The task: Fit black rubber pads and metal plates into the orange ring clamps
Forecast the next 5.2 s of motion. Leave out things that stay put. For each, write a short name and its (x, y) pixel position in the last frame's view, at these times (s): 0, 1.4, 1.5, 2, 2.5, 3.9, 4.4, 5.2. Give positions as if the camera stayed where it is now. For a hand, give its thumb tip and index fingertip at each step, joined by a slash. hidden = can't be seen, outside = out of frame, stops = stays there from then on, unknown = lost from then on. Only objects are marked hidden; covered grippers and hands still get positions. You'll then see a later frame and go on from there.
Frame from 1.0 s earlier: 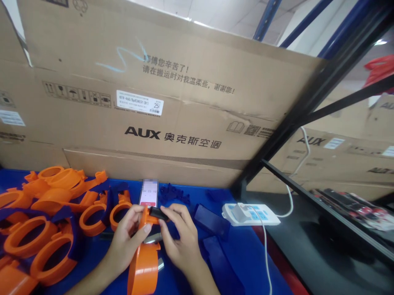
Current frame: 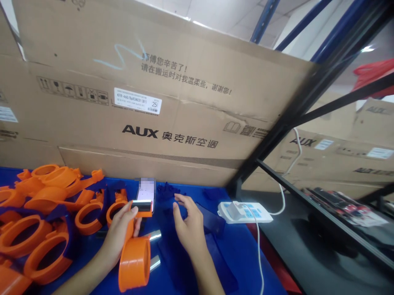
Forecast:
small blue end cap: hidden hidden (166, 207) (172, 212) hidden (161, 211) (157, 212) (154, 217)
left hand: (139, 205)/(139, 213) (139, 205)/(141, 217) (139, 205)/(141, 220) (139, 204)/(153, 220) (137, 202)/(146, 225) (143, 208)/(145, 208) (143, 208)/(146, 212) (143, 207)/(147, 212)
right hand: (175, 203)/(173, 195) (170, 210)/(162, 200) (169, 207)/(164, 200) (167, 209)/(164, 210) (160, 215)/(157, 215) (160, 214)/(166, 207) (158, 215)/(162, 207) (157, 221)/(157, 217)

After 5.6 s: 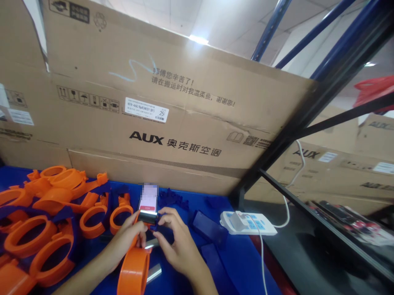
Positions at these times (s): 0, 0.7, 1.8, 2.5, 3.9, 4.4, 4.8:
orange ring clamp: (134, 262) (132, 263) (140, 266) (140, 264) (132, 251) (132, 247) (134, 248)
black rubber pad: (147, 218) (146, 219) (158, 227) (153, 219) hidden hidden hidden
small blue end cap: (155, 226) (155, 225) hidden (156, 229) hidden (146, 203) (142, 202)
left hand: (147, 223)/(149, 221) (145, 226)/(151, 220) (159, 244)/(165, 215) (157, 231)/(160, 211) (141, 206)/(137, 223) (142, 206)/(144, 208) (141, 206)/(155, 206)
right hand: (159, 232)/(159, 225) (156, 234)/(159, 230) (162, 234)/(167, 218) (159, 233)/(162, 210) (206, 214)/(204, 210) (208, 211)/(205, 208) (203, 209)/(202, 206)

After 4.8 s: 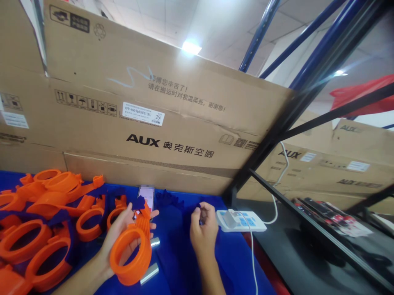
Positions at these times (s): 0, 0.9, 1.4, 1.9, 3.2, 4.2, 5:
orange ring clamp: (132, 247) (134, 248) (145, 246) (147, 245) (136, 222) (130, 222) (142, 243)
small blue end cap: (139, 203) (132, 210) (138, 217) (142, 219) hidden hidden (145, 216)
blue plastic side cover: (201, 218) (151, 229) (159, 226) (160, 227) (150, 235) (145, 235) (153, 223)
left hand: (138, 206)/(151, 207) (133, 211)/(142, 197) (137, 221)/(136, 201) (143, 222)/(139, 200) (146, 222)/(142, 207) (141, 218)/(136, 206) (139, 213)/(137, 207)
right hand: (197, 208)/(196, 204) (149, 237)/(149, 211) (157, 226)/(159, 210) (156, 226)/(157, 211) (140, 247)/(146, 223) (142, 247)/(147, 222) (157, 222)/(150, 238)

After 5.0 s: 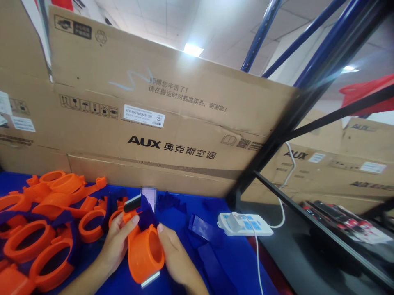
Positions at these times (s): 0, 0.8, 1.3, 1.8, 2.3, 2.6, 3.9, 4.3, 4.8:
orange ring clamp: (143, 246) (138, 255) (158, 228) (169, 212) (161, 220) (160, 224) (75, 261) stops
black rubber pad: (132, 205) (139, 206) (152, 192) (173, 185) (162, 188) (157, 189) hidden hidden hidden
small blue end cap: (146, 218) (150, 207) hidden hidden hidden hidden hidden hidden hidden
blue plastic side cover: (154, 225) (151, 240) (168, 216) (182, 204) (171, 206) (169, 209) (100, 233) stops
orange ring clamp: hidden hidden hidden hidden hidden hidden (46, 190) (62, 186) (88, 182)
bunch of black rubber pads: hidden hidden hidden (133, 245) (121, 254) (125, 247) (133, 254) stops
left hand: (140, 215)/(138, 210) (137, 210)/(141, 210) (141, 209)/(143, 196) (140, 247)/(148, 229) (120, 266)/(124, 235) (117, 275)/(126, 245) outside (71, 182)/(75, 173) (94, 195)/(105, 181)
right hand: (158, 224)/(151, 241) (149, 237)/(145, 254) (165, 217)/(162, 210) (176, 211)/(176, 211) (168, 217)/(167, 213) (165, 219)/(164, 210) (96, 274)/(106, 237) (133, 268)/(137, 239) (145, 238)/(145, 223)

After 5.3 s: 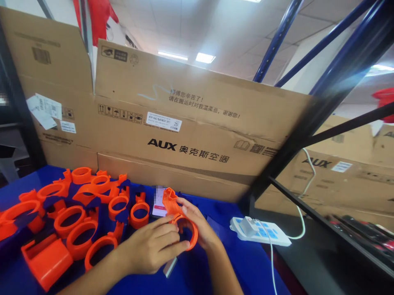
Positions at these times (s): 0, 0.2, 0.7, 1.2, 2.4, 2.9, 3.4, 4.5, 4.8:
orange ring clamp: (180, 223) (179, 217) (175, 214) (155, 211) hidden hidden hidden (154, 230) (155, 235)
thin metal plate: hidden hidden hidden hidden (175, 220) (175, 222) (177, 226) (181, 212) (180, 208)
left hand: (171, 246)/(190, 245) (168, 238)/(188, 239) (163, 215)/(161, 195) (155, 203)/(154, 197) unknown
right hand: (181, 205)/(173, 199) (178, 205)/(173, 196) (185, 205)/(173, 193) (177, 219)/(173, 214) (180, 221)/(179, 225) (181, 223)/(179, 224) (184, 225)/(178, 226) (180, 207)/(182, 209) (181, 207)/(181, 205)

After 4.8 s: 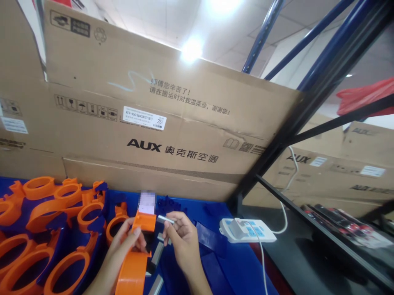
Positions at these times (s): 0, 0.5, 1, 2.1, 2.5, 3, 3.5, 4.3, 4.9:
orange ring clamp: (134, 262) (133, 265) (133, 266) (128, 269) (124, 265) (127, 263) (133, 267) (135, 268) (140, 264)
thin metal plate: (166, 220) (167, 222) (166, 221) (169, 223) (153, 217) (166, 218) (164, 217) (161, 219) (151, 217)
left hand: (142, 224)/(141, 226) (142, 225)/(143, 228) (142, 225)/(143, 230) (137, 225)/(144, 221) (131, 223)/(141, 211) (133, 217)/(141, 211) (140, 224)/(145, 220) (145, 227)/(149, 222) (147, 229)/(147, 214)
right hand: (166, 220)/(167, 215) (166, 221)/(164, 220) (167, 220)/(165, 218) (167, 222)/(169, 215) (156, 236)/(152, 221) (169, 219)/(168, 219) (167, 218)/(167, 218) (163, 222)/(160, 226) (155, 234)/(158, 209)

